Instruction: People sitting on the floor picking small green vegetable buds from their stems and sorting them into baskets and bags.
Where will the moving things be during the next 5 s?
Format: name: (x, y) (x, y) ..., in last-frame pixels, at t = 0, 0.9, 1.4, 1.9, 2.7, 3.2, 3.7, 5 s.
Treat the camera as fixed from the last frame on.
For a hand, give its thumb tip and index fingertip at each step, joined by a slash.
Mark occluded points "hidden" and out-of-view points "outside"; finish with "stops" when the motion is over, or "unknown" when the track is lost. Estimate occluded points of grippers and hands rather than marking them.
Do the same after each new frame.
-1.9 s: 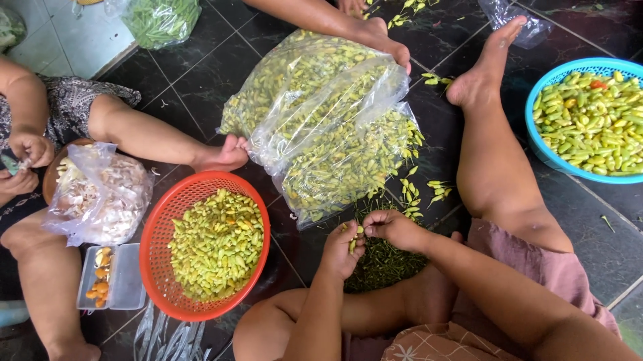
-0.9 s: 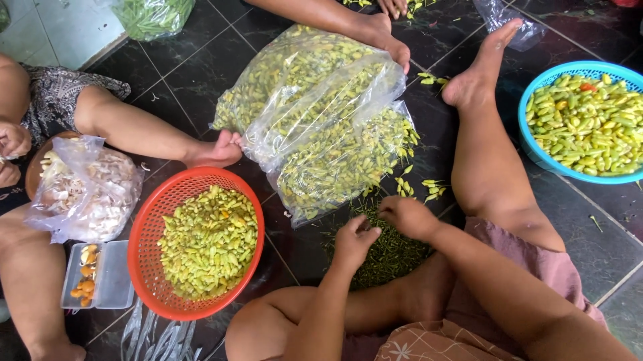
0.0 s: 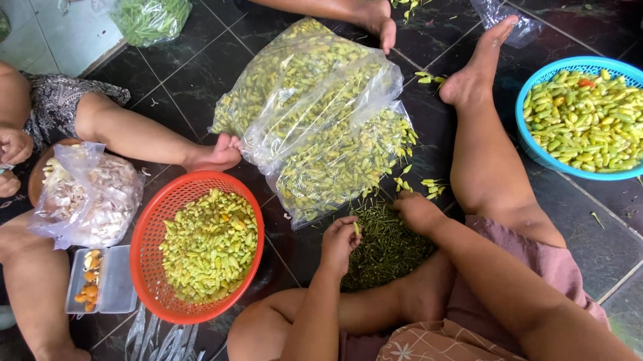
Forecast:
handful of small green chilies: (357, 231) (357, 232) hidden hidden (358, 235) (360, 239) (367, 234) (355, 244)
left hand: (352, 226)/(357, 219) (359, 222)/(356, 220) (353, 225)/(353, 222) (361, 230)/(362, 233) (371, 234)/(369, 233) (360, 227)/(364, 229) (374, 232)/(371, 231) (357, 227)/(354, 225)
right hand: (399, 213)/(395, 209) (366, 230)/(366, 228) (390, 232)/(386, 226) (376, 229)/(381, 234) (372, 221)/(372, 223) (393, 220)/(395, 219) (376, 228)/(375, 229) (379, 201)/(382, 202)

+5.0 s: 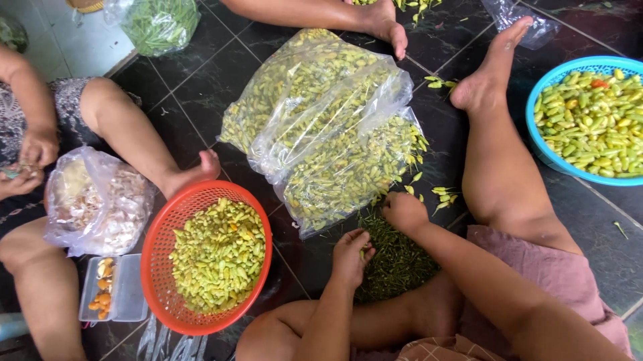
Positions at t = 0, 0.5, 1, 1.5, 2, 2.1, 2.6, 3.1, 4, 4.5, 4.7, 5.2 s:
handful of small green chilies: (363, 252) (363, 250) (364, 248) (369, 236) (365, 247) (365, 249) (362, 241) (362, 250) (362, 248) (363, 249) (361, 247) (357, 248)
left hand: (365, 234)/(362, 232) (373, 239)/(375, 238) (360, 230)/(365, 234) (374, 236)/(368, 231) (370, 239)/(372, 237) (363, 235)/(368, 232) (372, 239)/(369, 236) (361, 236)/(366, 232) (363, 232)/(367, 227) (361, 228)/(364, 233) (357, 227)/(360, 235) (358, 229)/(357, 229)
right hand: (388, 208)/(390, 208) (391, 212)/(395, 206) (405, 198)/(406, 193) (381, 223)/(378, 217) (392, 209)/(387, 204) (399, 206)/(391, 197) (370, 229)/(369, 230) (415, 193)/(411, 186) (405, 214)/(410, 208) (375, 236)/(370, 236) (375, 241)/(371, 243) (408, 209)/(415, 207)

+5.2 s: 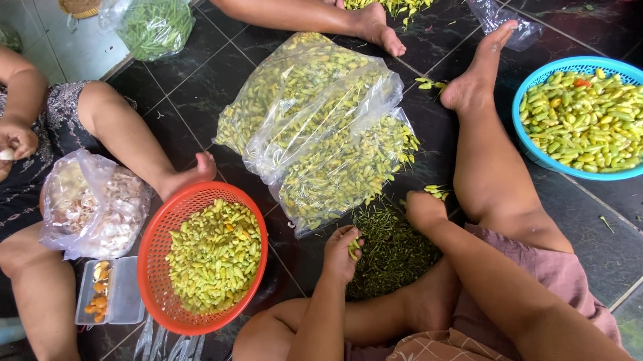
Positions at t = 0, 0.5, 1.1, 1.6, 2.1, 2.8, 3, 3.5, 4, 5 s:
handful of small green chilies: (354, 248) (349, 236) (342, 237) (351, 238) (355, 231) hidden hidden hidden hidden hidden
handful of small green chilies: hidden hidden hidden hidden hidden (392, 207) (369, 225) (363, 233) (367, 238) (347, 236)
left hand: (354, 229)/(353, 229) (359, 228)/(360, 231) (336, 223)/(338, 225) (366, 232)/(363, 231) (360, 232)/(358, 230) (323, 225)/(315, 220) (372, 224)/(365, 219) (354, 225)/(359, 226) (362, 225)/(365, 228) (336, 224)/(342, 224)
right hand: (404, 209)/(411, 207) (370, 227)/(369, 232) (381, 212)/(378, 213) (377, 222)/(376, 220) (383, 217)/(381, 219) (396, 215)/(397, 207) (377, 232)/(374, 225) (363, 234)/(365, 228) (376, 235)/(375, 239) (368, 232)/(369, 227)

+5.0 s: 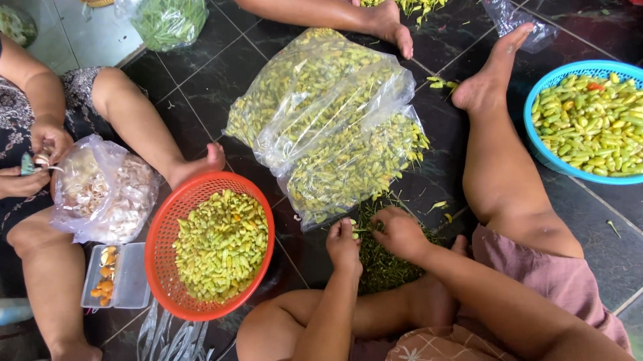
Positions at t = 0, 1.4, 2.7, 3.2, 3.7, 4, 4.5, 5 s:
handful of small green chilies: (354, 234) (378, 235) (373, 245) hidden hidden hidden hidden hidden
loose heap of green chilies with stems: hidden hidden hidden hidden (378, 179) (378, 179) (377, 179) (402, 187)
left hand: (344, 222)/(349, 222) (385, 238)/(382, 236) (375, 231)/(373, 231) (201, 236)/(185, 240) (320, 216)/(325, 221) (299, 209)/(298, 208) (299, 204)/(286, 204) (360, 226)/(354, 219)
right hand: (376, 231)/(376, 226) (386, 229)/(385, 231) (383, 232)/(383, 229) (387, 223)/(386, 224) (352, 241)/(345, 235) (320, 231)/(313, 218) (353, 218)/(336, 205) (397, 210)/(395, 205)

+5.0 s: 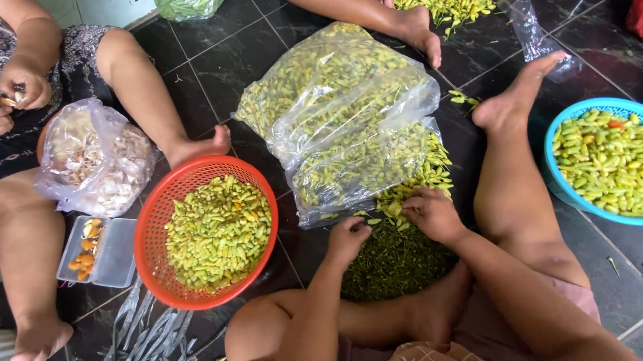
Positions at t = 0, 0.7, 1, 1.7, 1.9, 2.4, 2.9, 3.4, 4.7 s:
handful of small green chilies: hidden hidden hidden hidden hidden (366, 240) (342, 237) (364, 225) hidden
left hand: (368, 225)/(361, 217) (357, 232)/(354, 228) (374, 241)/(366, 236) (352, 234)/(355, 228) (357, 232)/(349, 230) (364, 232)/(366, 236) (339, 227)/(343, 229) (362, 224)/(360, 220) (180, 311)/(181, 312)
right hand: (406, 212)/(404, 208) (372, 227)/(379, 221) (372, 231)/(374, 232) (369, 217)/(373, 210) (369, 219)/(372, 212) (370, 240)/(370, 237) (379, 209)/(377, 207) (374, 223)/(371, 224) (388, 228)/(392, 232)

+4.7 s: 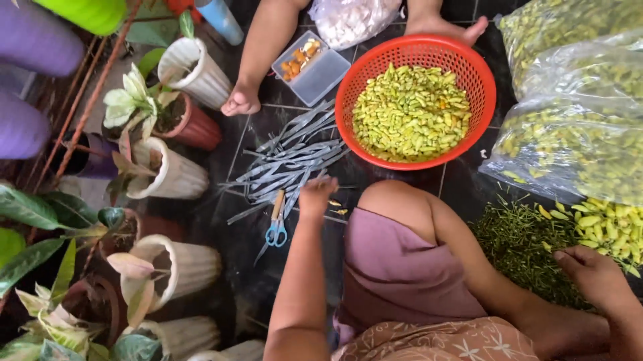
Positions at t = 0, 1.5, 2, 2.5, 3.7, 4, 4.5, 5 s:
handful of small green chilies: hidden (529, 267) (515, 269) (528, 280) (518, 282) (540, 270) (516, 282) (525, 274)
left hand: (336, 183)/(334, 184) (542, 267)/(539, 274) (536, 281)/(525, 270) (530, 284)/(529, 285) (537, 274)/(533, 276) (546, 279)/(532, 273) (527, 265)/(530, 271) (535, 284)/(533, 278)
right hand: (561, 259)/(559, 265) (566, 281)/(568, 290) (576, 277)/(576, 279) (545, 286)/(540, 283) (580, 291)/(592, 295) (569, 282)/(563, 283) (569, 270)/(580, 265) (554, 279)/(546, 279)

